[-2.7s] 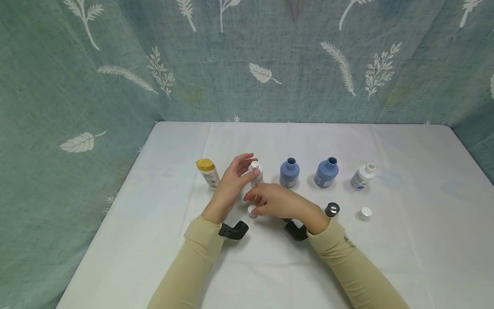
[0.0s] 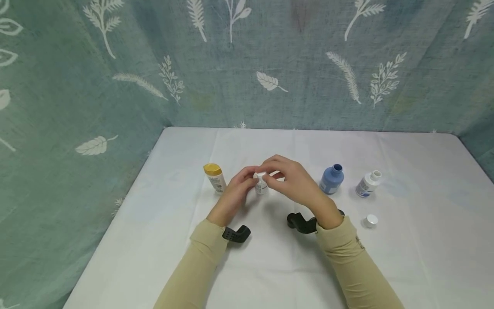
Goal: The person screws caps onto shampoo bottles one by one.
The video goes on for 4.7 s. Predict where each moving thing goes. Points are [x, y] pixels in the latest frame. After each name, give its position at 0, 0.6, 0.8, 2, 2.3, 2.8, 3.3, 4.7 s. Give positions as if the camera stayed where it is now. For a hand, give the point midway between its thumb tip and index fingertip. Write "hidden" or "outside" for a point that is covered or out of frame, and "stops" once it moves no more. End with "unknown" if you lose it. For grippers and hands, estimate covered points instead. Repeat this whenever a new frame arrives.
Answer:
right hand: [251, 175] [249, 167] [250, 165] [248, 170] stops

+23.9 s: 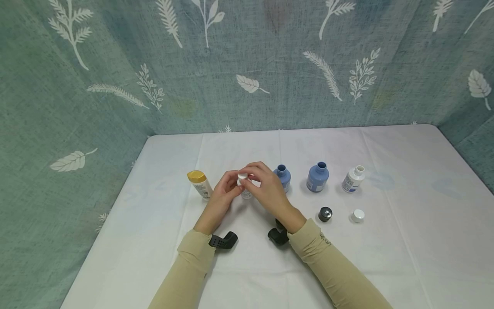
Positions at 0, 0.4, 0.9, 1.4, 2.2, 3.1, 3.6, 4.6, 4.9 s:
left hand: [235, 179] [234, 180] [234, 180] [233, 180] [234, 179] [233, 180] [234, 177] [231, 160] [242, 155]
right hand: [231, 177] [231, 176] [230, 176] [233, 175] [232, 174] [230, 176] [231, 172] [256, 149] [265, 159]

